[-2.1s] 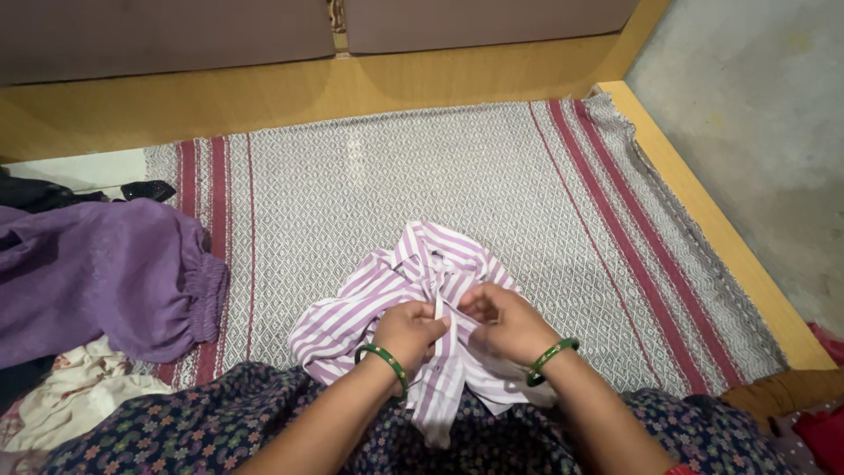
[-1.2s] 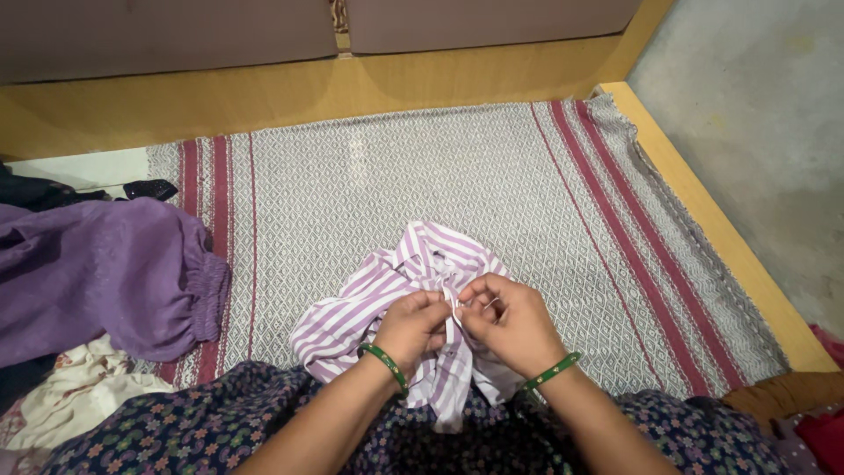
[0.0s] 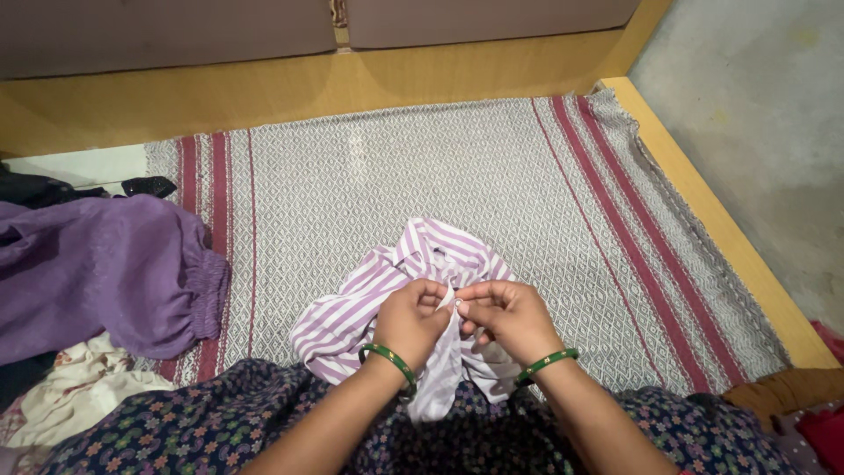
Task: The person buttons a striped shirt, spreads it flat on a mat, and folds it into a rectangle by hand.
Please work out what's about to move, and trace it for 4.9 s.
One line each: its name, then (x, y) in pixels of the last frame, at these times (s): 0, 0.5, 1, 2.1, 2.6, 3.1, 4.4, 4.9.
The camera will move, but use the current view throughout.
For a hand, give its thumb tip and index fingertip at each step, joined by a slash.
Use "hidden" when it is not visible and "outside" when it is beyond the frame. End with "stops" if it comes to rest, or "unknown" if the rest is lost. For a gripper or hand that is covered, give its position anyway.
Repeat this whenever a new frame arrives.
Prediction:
left hand: (448, 307)/(445, 295) (444, 310)/(443, 290) (438, 302)/(443, 295) (462, 314)/(456, 295) (465, 337)/(453, 331) (444, 322)/(439, 312) (451, 310)/(447, 291) (451, 310)/(444, 291)
right hand: (463, 306)/(458, 300) (465, 312)/(460, 304) (461, 307)/(459, 302) (472, 302)/(479, 286) (473, 290)/(475, 281) (471, 339)/(479, 324) (479, 308)/(475, 306) (470, 312)/(463, 306)

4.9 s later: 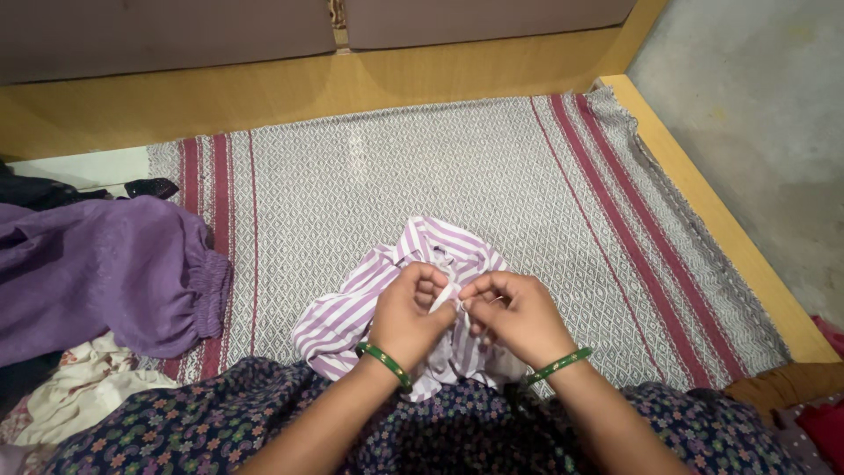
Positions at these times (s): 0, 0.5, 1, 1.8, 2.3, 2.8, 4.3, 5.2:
purple and white striped shirt: (415, 310) (419, 310) (418, 309) (415, 312) (435, 332) (436, 325) (438, 330) (443, 337)
left hand: (451, 304)/(445, 285) (446, 299)/(439, 286) (451, 306)/(447, 286) (456, 304)/(447, 287) (399, 267)/(396, 259) (411, 273)/(389, 276) (341, 264)/(339, 269) (353, 286)/(355, 287)
right hand: (471, 306)/(463, 301) (462, 307)/(459, 300) (467, 303)/(460, 296) (469, 298)/(481, 284) (511, 310)/(509, 305) (493, 282)/(494, 277) (514, 283)/(516, 291) (519, 321)/(531, 313)

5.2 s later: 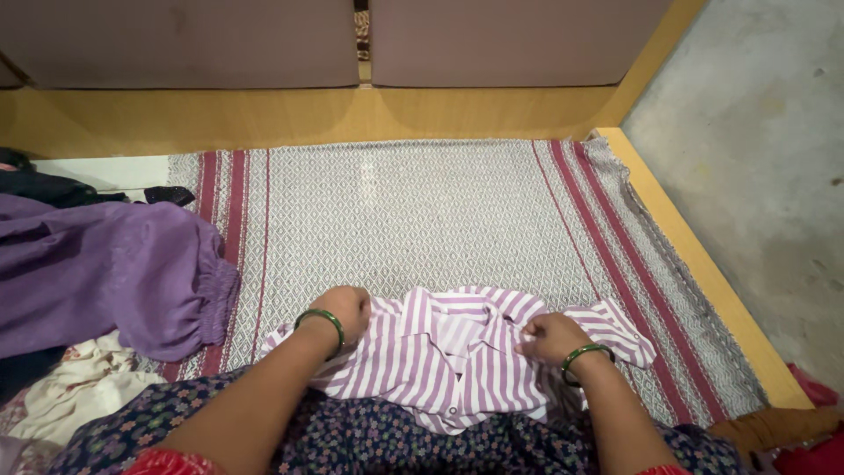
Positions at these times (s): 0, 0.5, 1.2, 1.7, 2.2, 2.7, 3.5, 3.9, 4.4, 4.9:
purple and white striped shirt: (446, 362) (455, 340) (677, 138) (687, 225) outside (545, 189) (512, 227) (503, 236) (508, 233) (486, 239)
left hand: (364, 307)/(365, 309) (353, 260)/(356, 260) outside outside outside (410, 55)/(417, 58) (442, 222)/(451, 225) (475, 353)/(493, 334) (454, 384)/(494, 351) (448, 383)/(474, 381)
right hand: (519, 350)/(530, 343) (550, 289)/(556, 288) outside outside unknown

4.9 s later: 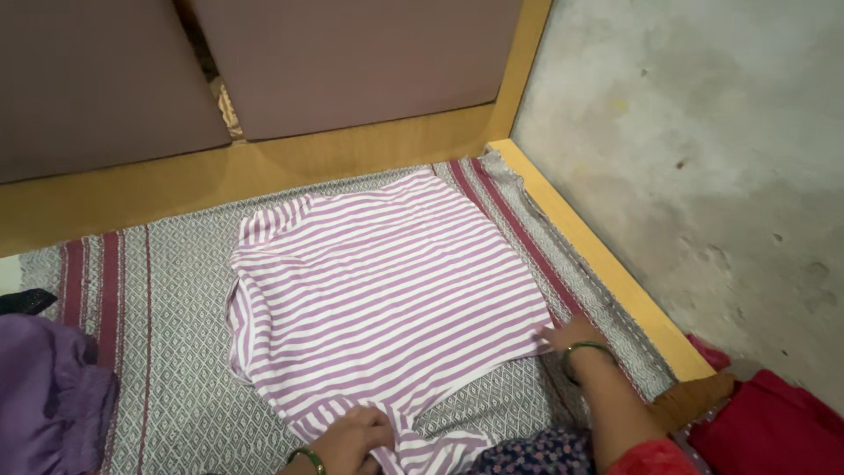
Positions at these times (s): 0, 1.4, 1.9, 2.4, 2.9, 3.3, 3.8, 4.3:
purple and white striped shirt: (385, 301) (419, 280) (406, 274) (404, 278) (400, 276) (386, 251) (376, 243) (369, 252)
left hand: (361, 457)/(387, 448) (256, 290)/(258, 277) (231, 281)/(243, 293) (235, 286)/(223, 310) (253, 248)/(245, 250) (301, 236)/(287, 218) (298, 239)/(290, 237) (304, 249)/(295, 246)
right hand: (533, 330)/(572, 326) (319, 278)/(316, 252) (313, 282)/(313, 251) (312, 286)/(312, 251) (308, 290)/(311, 255) (301, 290)/(307, 254) (299, 187)/(310, 178) (334, 205)/(338, 209)

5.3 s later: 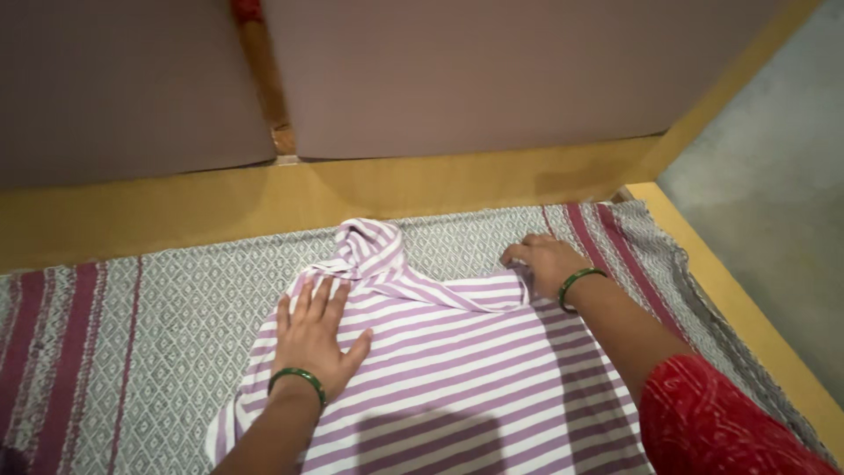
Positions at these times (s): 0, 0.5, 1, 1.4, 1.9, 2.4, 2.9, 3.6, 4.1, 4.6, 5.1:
purple and white striped shirt: (442, 383) (443, 360) (467, 356) (464, 346) (467, 349) (465, 341) (457, 348) (458, 349) (479, 379) (488, 384) (483, 391)
left hand: (368, 332)/(343, 278) (373, 333)/(346, 275) (371, 330)/(346, 280) (370, 327)/(348, 282) (370, 325)/(343, 271) (365, 323)/(340, 269) (368, 322)/(343, 267) (371, 315)/(343, 266) (414, 431)/(380, 373) (425, 440)/(391, 373) (422, 433)/(388, 369)
right hand: (531, 290)/(506, 266) (553, 224)/(566, 215) (388, 244)/(406, 232) (377, 225)/(374, 196) (406, 294)/(402, 259) (344, 262)/(337, 215) (520, 235)/(529, 208) (561, 263)/(568, 232) (407, 469)/(388, 392) (623, 350)/(645, 313) (645, 346)/(665, 316)

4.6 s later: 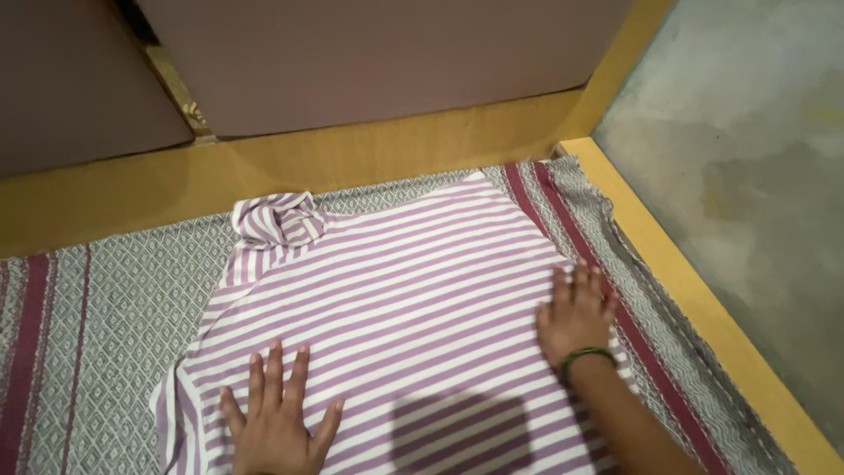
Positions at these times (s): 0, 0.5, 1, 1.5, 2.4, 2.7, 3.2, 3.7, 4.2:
purple and white striped shirt: (402, 343) (398, 350) (399, 344) (384, 349) (405, 373) (395, 377) (415, 387) (409, 389) (364, 348)
left hand: (338, 400)/(300, 341) (335, 394)/(299, 337) (334, 388)/(296, 330) (477, 470)/(471, 398) outside/(424, 430) outside/(426, 441) outside outside (224, 328)/(237, 316)
right hand: (540, 299)/(561, 261) (559, 293)/(581, 263) (486, 384)/(511, 324) (548, 367)/(571, 320) (470, 474)/(451, 409) (580, 441)/(590, 374) (618, 451)/(655, 412) (632, 436)/(635, 433) (585, 314)/(572, 299)

